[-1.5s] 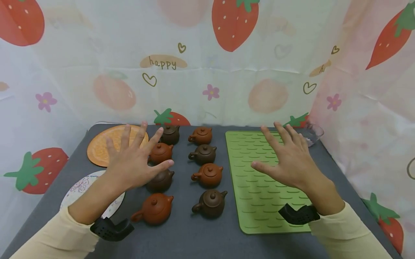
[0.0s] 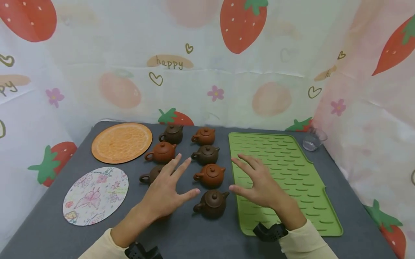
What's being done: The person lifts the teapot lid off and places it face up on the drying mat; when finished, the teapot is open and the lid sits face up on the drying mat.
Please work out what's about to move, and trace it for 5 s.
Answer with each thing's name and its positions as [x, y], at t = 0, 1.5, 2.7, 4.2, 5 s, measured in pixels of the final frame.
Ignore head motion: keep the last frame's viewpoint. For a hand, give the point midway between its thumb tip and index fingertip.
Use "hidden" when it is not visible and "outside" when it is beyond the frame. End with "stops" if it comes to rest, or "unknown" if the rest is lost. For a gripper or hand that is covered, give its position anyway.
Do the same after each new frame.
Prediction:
dark brown teapot lid: [214, 198] [214, 198] [214, 195] [227, 177] [246, 168]
left hand: [193, 171] [209, 190] [213, 194] stops
right hand: [226, 169] [212, 187] [212, 190] [220, 173] [238, 163]

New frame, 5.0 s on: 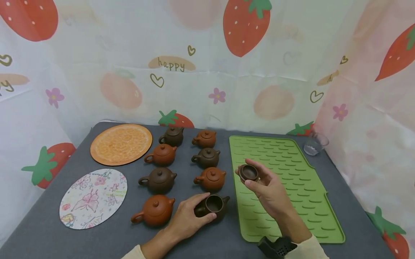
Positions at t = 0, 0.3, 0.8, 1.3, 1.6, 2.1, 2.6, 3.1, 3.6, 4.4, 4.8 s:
dark brown teapot lid: [248, 173] [261, 171] [281, 176] [298, 184] [306, 191] [312, 202] [311, 213] [313, 218] stops
right hand: [240, 167] [253, 166] [272, 171] [288, 178] [294, 184] [298, 194] [297, 203] [299, 210] [297, 212] [297, 211] [295, 208]

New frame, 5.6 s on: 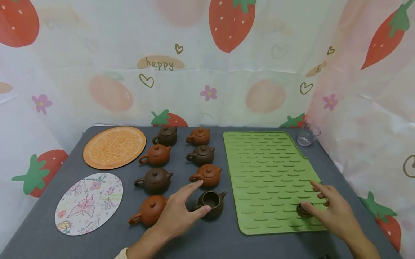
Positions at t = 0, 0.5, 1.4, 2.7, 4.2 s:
left hand: [205, 189] [182, 179] [145, 185] [151, 196] [155, 200]
right hand: [295, 186] [282, 176] [238, 168] [171, 183] [151, 199]

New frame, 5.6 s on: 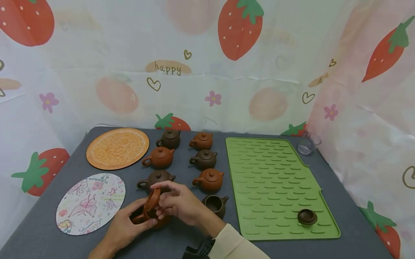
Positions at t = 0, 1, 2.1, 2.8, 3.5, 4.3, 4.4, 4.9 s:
large red-brown teapot lid: [152, 201] [176, 197] [221, 201] [246, 201] [267, 202] [274, 208] stops
right hand: [156, 189] [172, 192] [215, 193] [238, 193] [257, 195] [263, 200] [264, 200] [265, 203]

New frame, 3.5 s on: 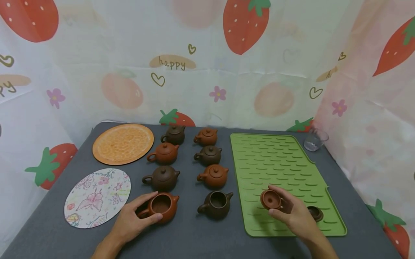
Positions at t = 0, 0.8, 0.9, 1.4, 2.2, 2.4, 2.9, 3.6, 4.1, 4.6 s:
large red-brown teapot lid: [272, 199] [279, 206] [279, 206] [280, 208] [280, 208] [279, 208] [279, 208] [279, 208] hidden hidden
left hand: [161, 198] [162, 197] [163, 197] [161, 198] [162, 196] [161, 193] [176, 172] [203, 155] [209, 158] [213, 166]
right hand: [262, 192] [268, 197] [269, 197] [269, 200] [270, 199] [274, 195] [270, 176] [240, 157] [223, 155] [214, 161]

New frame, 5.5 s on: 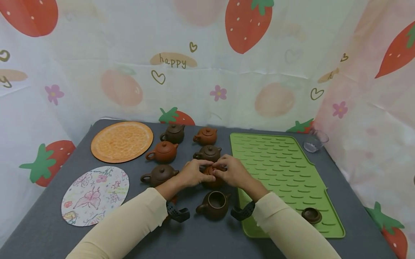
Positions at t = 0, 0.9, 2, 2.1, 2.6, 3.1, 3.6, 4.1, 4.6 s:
small red-brown teapot lid: [213, 170] [214, 169] [219, 159] [220, 159] [228, 159] [243, 162] [264, 163] [280, 167] [288, 174]
right hand: [210, 167] [212, 164] [216, 156] [216, 155] [224, 157] [237, 159] [257, 160] [272, 164] [279, 171]

